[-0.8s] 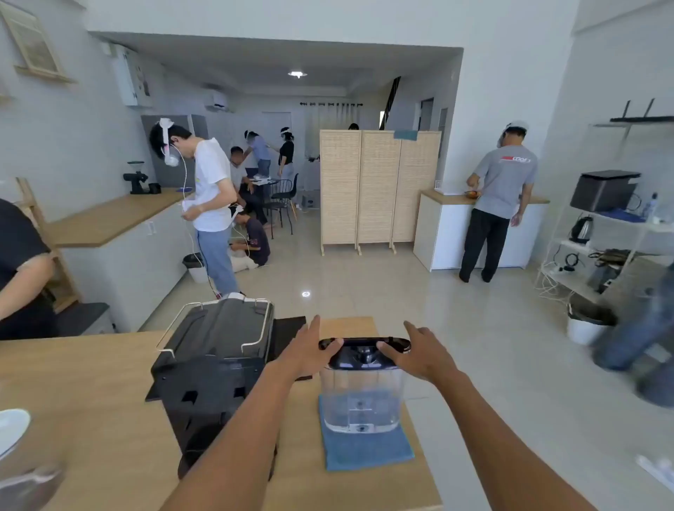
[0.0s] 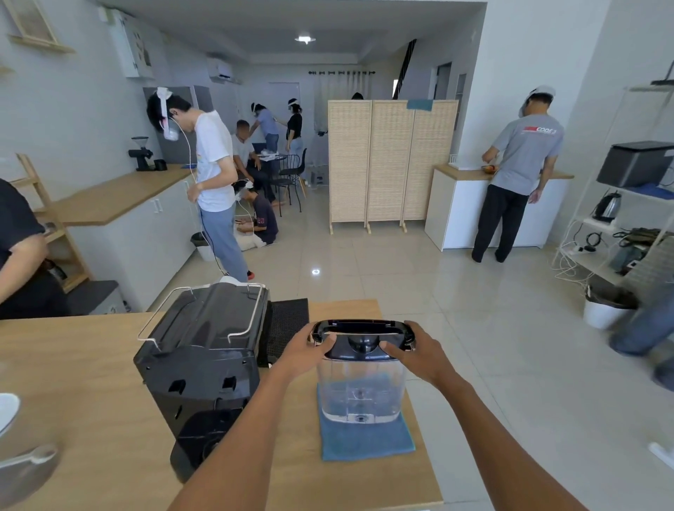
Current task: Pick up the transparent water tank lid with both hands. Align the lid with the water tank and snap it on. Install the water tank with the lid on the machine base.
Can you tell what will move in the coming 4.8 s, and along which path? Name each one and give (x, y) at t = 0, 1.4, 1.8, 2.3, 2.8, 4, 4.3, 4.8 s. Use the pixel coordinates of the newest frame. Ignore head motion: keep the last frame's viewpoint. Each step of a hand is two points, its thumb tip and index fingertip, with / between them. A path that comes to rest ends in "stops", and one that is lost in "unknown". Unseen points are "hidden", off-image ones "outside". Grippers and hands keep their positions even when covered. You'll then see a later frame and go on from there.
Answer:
black water tank lid: (362, 337) (364, 342) (365, 347) (363, 344) (366, 344) (198, 361) (168, 364) (175, 355)
transparent water tank: (361, 388) (361, 388) (361, 388) (361, 388) (365, 391) (194, 427) (163, 427) (168, 414)
left hand: (335, 335)/(330, 326) (331, 325)/(321, 313) (349, 345)/(320, 315) (345, 342)/(329, 318) (356, 381)/(339, 324) (171, 409)/(146, 342) (140, 405)/(115, 340) (152, 388)/(119, 330)
right hand: (382, 345)/(397, 329) (395, 326)/(412, 314) (387, 346)/(411, 319) (388, 346)/(392, 321) (379, 378)/(393, 324) (218, 400)/(253, 326) (189, 403)/(231, 334) (198, 389)/(231, 328)

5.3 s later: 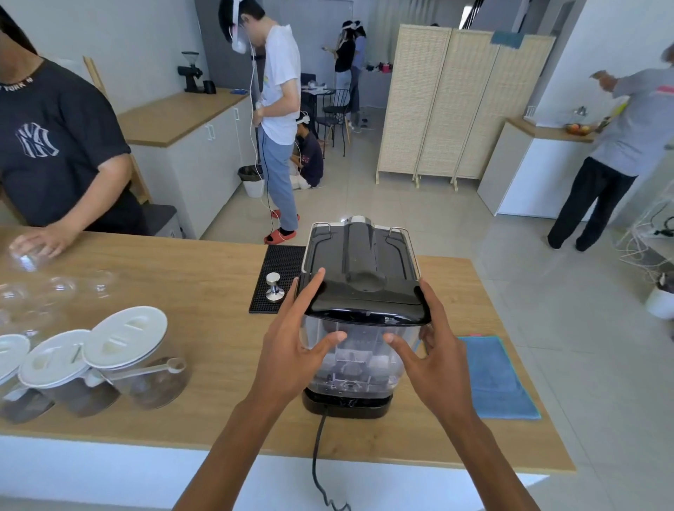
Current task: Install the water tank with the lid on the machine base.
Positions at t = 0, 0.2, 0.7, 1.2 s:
black water tank lid: (368, 300) (364, 306) (362, 315) (362, 316)
transparent water tank: (358, 356) (356, 361) (355, 367) (354, 371)
left hand: (347, 328)/(318, 269) (346, 335)/(317, 276) (342, 346)/(317, 289) (341, 346)/(315, 291)
right hand: (386, 335)/(426, 281) (383, 342)/(422, 288) (380, 351)/(416, 300) (379, 349)/(419, 299)

